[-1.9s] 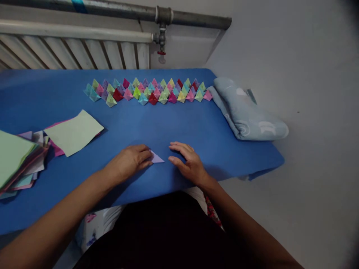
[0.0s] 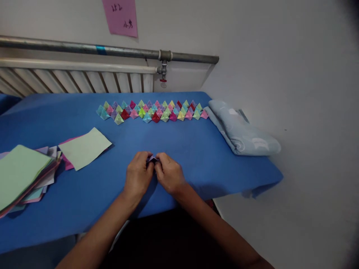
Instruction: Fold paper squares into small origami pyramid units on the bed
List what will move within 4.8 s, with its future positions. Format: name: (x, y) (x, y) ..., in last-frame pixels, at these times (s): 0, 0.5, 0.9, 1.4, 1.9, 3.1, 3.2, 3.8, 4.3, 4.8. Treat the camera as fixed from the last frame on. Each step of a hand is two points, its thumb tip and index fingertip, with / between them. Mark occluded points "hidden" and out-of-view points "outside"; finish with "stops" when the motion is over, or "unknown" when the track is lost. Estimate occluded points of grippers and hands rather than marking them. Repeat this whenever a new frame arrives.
lavender folded origami paper: (153, 159) (155, 160) (156, 162) (157, 163) (154, 170) (147, 166) (148, 166) (141, 168) (144, 173) (145, 180)
left hand: (150, 160)/(154, 156) (150, 160)/(154, 155) (145, 161)/(143, 151) (148, 167)/(144, 155) (144, 160)/(145, 166) (139, 171)/(143, 165) (138, 172)/(143, 166) (142, 171)/(137, 169) (143, 175)/(138, 171) (142, 172)/(143, 178)
right hand: (158, 162)/(153, 159) (162, 160)/(157, 157) (167, 161)/(158, 160) (161, 160)/(161, 159) (156, 165)/(156, 165) (157, 167)/(150, 163) (159, 167)/(150, 163) (152, 173)/(143, 174) (147, 166)/(145, 172) (145, 168)/(142, 172)

